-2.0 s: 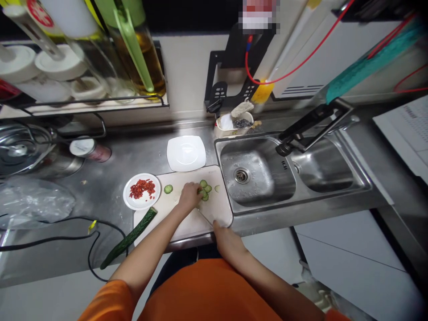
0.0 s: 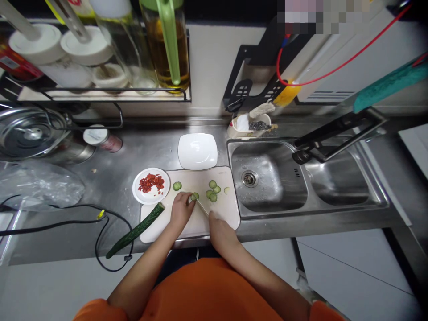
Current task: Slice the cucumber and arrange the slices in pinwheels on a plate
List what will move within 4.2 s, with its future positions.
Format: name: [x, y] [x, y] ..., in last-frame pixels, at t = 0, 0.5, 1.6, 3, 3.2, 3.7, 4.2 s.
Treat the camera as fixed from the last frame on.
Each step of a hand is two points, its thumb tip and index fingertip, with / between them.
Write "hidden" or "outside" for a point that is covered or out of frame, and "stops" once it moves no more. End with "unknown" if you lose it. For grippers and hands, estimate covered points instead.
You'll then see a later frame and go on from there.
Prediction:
black-handled kitchen knife: [206, 210] [211, 219] [213, 220] [208, 213] [206, 213] [205, 211] [210, 216]
round cucumber slice: [195, 196] [195, 197] [177, 186] stops
round cucumber slice: [213, 197] [213, 197] [213, 197] [194, 197] stops
left hand: [193, 200]/[193, 194] [194, 199]/[192, 196] [203, 192]/[204, 189] [192, 200]/[192, 195] stops
right hand: [217, 223]/[211, 217] [227, 239]/[219, 231] [229, 238]/[220, 228] [221, 229]/[214, 220] [219, 226]/[212, 219] [217, 226]/[211, 219] [225, 235]/[217, 228]

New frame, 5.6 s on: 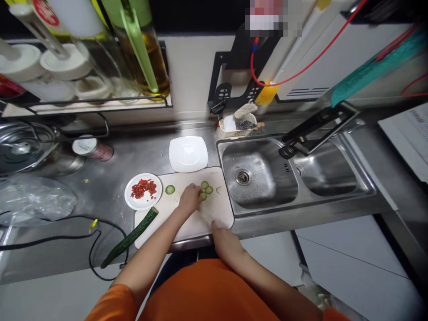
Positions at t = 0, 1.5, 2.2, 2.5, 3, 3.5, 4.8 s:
round cucumber slice: [203, 195] [191, 199] [191, 199] [191, 199] [180, 192] [172, 188] [171, 189]
round cucumber slice: [205, 185] [205, 185] [205, 185] [205, 185] [205, 185] [205, 185] [190, 195]
left hand: [201, 195]/[202, 192] [188, 202]/[189, 197] [188, 202]/[189, 198] [187, 202]/[188, 198] [178, 193]/[177, 194] [173, 186]/[174, 182] [191, 197]/[192, 191]
right hand: [222, 235]/[214, 228] [217, 225]/[211, 220] [216, 225]/[209, 219] [217, 229]/[209, 219] [225, 234]/[215, 222] stops

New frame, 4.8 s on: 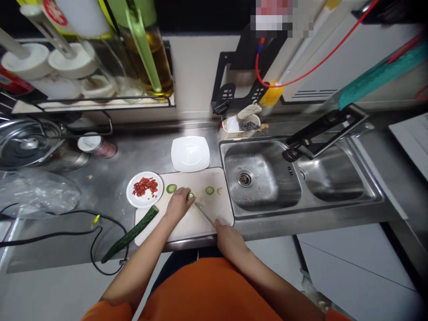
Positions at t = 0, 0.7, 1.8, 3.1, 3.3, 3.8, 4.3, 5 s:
black-handled kitchen knife: [207, 216] [208, 212] [203, 210] [208, 215] [208, 215] [210, 218] [210, 211] [201, 208]
round cucumber slice: [191, 195] [192, 199] [193, 198] [173, 187] stops
round cucumber slice: [209, 190] [209, 190] [209, 190] [209, 190] [209, 190] [210, 191] [190, 195] [189, 196]
left hand: [192, 197]/[192, 191] [191, 203]/[190, 196] [191, 202]/[191, 195] [172, 186]/[173, 182] [198, 189]/[200, 184] [210, 190]/[209, 190] [187, 195]/[189, 192] [189, 199]/[188, 193]
right hand: [226, 234]/[216, 225] [225, 230]/[217, 222] [217, 225]/[210, 218] [226, 234]/[217, 224] [225, 234]/[216, 224] [224, 233]/[216, 223] [227, 231]/[218, 222] [215, 224]/[208, 218]

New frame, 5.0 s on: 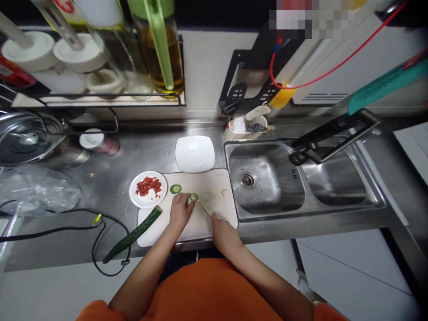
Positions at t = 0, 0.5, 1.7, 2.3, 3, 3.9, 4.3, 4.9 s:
black-handled kitchen knife: [206, 210] [205, 211] [209, 215] [209, 216] [230, 195] [226, 211] stops
white squarish plate: [195, 153] [195, 153] [195, 153] [195, 153] [195, 153] [195, 153] [195, 154] [202, 190]
round cucumber slice: [194, 197] [194, 196] [195, 198] [176, 189] stops
left hand: [193, 200]/[192, 194] [192, 200]/[192, 195] [194, 199]/[192, 198] [172, 188]/[175, 184] [181, 192]/[181, 182] [179, 173]/[174, 166] [183, 166]/[177, 162] [186, 204]/[181, 203]
right hand: [220, 227]/[213, 220] [218, 224]/[212, 220] [225, 234]/[217, 224] [227, 234]/[217, 222] [231, 219]/[227, 201] [221, 179]/[220, 174] [215, 164]/[213, 158] [224, 201]/[222, 194]

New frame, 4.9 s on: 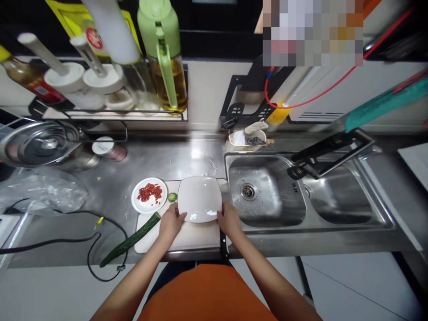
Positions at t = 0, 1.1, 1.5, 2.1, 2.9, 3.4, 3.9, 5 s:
round cucumber slice: [173, 197] [173, 197] [173, 197] [193, 203] [199, 191] [200, 186] stops
left hand: [183, 212]/[179, 211] [168, 197]/[170, 192] [168, 195]/[169, 193] [191, 200]/[190, 199] [195, 188]/[197, 185] [195, 181]/[197, 181] [195, 189]/[199, 184] [172, 189]/[176, 183]
right hand: [221, 212]/[220, 204] [217, 213]/[217, 206] [214, 213]/[212, 209] [197, 200]/[195, 202] [205, 192]/[203, 194] [205, 188]/[202, 190] [204, 197]/[200, 192] [206, 201]/[201, 193]

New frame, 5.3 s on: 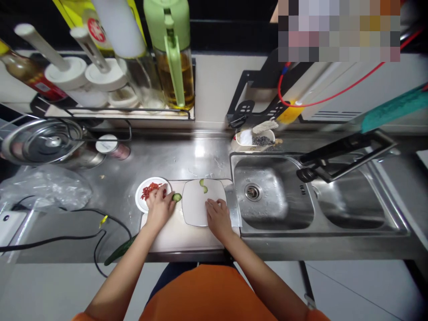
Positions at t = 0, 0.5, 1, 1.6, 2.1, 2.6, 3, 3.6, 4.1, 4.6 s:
round cucumber slice: [177, 197] [177, 196] [177, 197] [195, 198] [203, 195] [203, 186] stops
left hand: [174, 200]/[175, 193] [175, 198]/[177, 191] [175, 196]/[175, 198] [190, 190]/[192, 195] [201, 197]/[201, 192] [199, 187]/[198, 185] stops
right hand: [209, 210]/[205, 203] [207, 213]/[203, 207] [203, 211]/[199, 209] [199, 195]/[198, 196] [207, 194]/[207, 195] [208, 183]/[207, 184] stops

